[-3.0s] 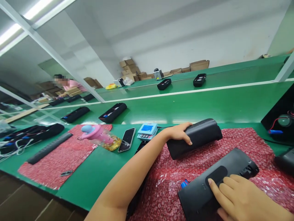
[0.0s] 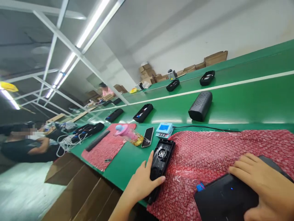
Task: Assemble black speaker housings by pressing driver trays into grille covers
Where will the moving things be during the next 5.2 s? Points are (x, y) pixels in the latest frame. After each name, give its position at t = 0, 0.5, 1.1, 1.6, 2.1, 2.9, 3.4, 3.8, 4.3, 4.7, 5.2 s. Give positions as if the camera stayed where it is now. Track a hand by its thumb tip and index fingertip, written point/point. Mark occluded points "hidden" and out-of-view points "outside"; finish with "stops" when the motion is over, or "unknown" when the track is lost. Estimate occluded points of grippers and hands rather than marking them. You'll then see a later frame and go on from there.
black speaker driver tray: (237, 193) (222, 191) outside outside outside (233, 207) (236, 206) (234, 203) (230, 204) (221, 202) (207, 171)
black speaker grille cover: (159, 167) (166, 161) (218, 190) (210, 177) (222, 188) (224, 191) (227, 191) (227, 190) (223, 191) (215, 191) (200, 159)
left hand: (161, 174)/(151, 151) (166, 179)/(151, 155) (198, 212)/(199, 204) (186, 202)/(162, 158) (181, 214)/(181, 216) (206, 216)/(183, 176) (208, 219)/(192, 178) (207, 218)/(193, 179) outside/(195, 186) (208, 220)/(194, 186) (189, 173)/(185, 158)
right hand: (235, 209)/(228, 176) (227, 201)/(223, 190) (251, 166)/(236, 149) (250, 157)/(235, 142) (277, 151)/(242, 137) (243, 162)/(239, 148) (245, 162)/(240, 151) (245, 161)/(240, 153) (248, 159)/(237, 142) (215, 173)/(211, 153) (229, 169)/(211, 150)

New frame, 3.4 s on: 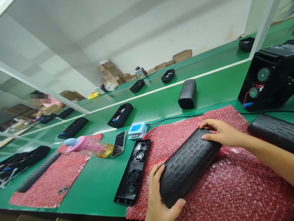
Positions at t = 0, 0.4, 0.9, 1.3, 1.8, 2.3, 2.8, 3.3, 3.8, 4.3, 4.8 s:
black speaker driver tray: (195, 173) (194, 172) (188, 174) (185, 176) (174, 155) (182, 149) (182, 149) (176, 151) (173, 154) (175, 152) (176, 151)
black speaker grille cover: (190, 165) (190, 164) (185, 166) (180, 169) (168, 147) (184, 162) (185, 163) (181, 165) stops
left hand: (180, 196)/(163, 168) (180, 196)/(165, 168) (181, 198)/(166, 173) (181, 197)/(165, 173) (161, 164)/(157, 151) (177, 169)/(170, 141) (177, 169)/(169, 141) (178, 171)/(168, 141) stops
right hand: (203, 137)/(200, 130) (203, 136)/(200, 131) (202, 133)/(195, 123) (182, 155)/(179, 139) (196, 148)/(179, 136) (201, 156)/(184, 138) (205, 153)/(187, 145) (198, 155)/(179, 150) (196, 153)/(177, 149) (194, 156)/(174, 153) (193, 156)/(174, 153)

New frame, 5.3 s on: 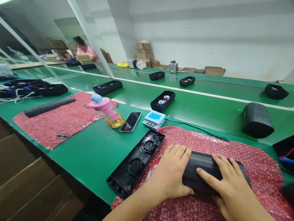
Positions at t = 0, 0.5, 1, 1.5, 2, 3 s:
right hand: (215, 185)/(198, 170) (214, 185)/(198, 170) (215, 186)/(198, 171) (215, 186)/(198, 171) (215, 186)/(198, 170) (216, 188)/(205, 172)

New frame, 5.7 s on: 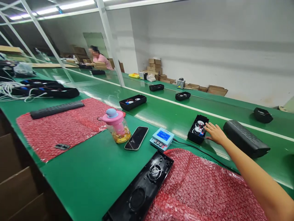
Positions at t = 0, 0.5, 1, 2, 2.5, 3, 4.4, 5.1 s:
black speaker grille cover: (140, 191) (140, 191) (143, 195) (165, 190) outside outside outside outside
black speaker driver tray: (198, 129) (210, 136) (228, 173) outside outside outside outside outside
right hand: (208, 136)/(206, 128) (200, 133)/(208, 135) (212, 166)/(224, 169) outside unknown

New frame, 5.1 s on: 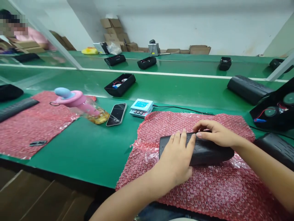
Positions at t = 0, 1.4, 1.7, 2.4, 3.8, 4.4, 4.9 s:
black speaker grille cover: (198, 147) (191, 136) (191, 137) (195, 137) stops
black speaker driver tray: (200, 162) (186, 151) (185, 153) (192, 150) (192, 149) (193, 148) (193, 150)
left hand: (189, 167)/(194, 136) (188, 149)/(187, 134) (189, 151)/(187, 135) (188, 148)/(192, 127) (189, 146)/(192, 128) (188, 144)/(185, 127) (189, 151)/(189, 126)
right hand: (196, 136)/(193, 134) (189, 154)/(182, 130) (189, 150)/(182, 129) (205, 153)/(193, 129) (201, 146)/(191, 127) (202, 145)/(192, 127) (201, 148)/(193, 128)

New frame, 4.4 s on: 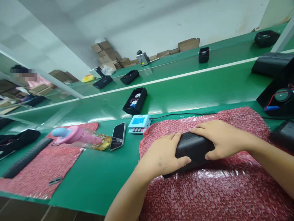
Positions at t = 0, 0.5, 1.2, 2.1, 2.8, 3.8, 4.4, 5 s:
left hand: (190, 160)/(184, 138) (192, 168)/(189, 136) (190, 160)/(190, 136) stops
right hand: (206, 157)/(192, 136) (206, 160)/(193, 138) (202, 154)/(192, 134) stops

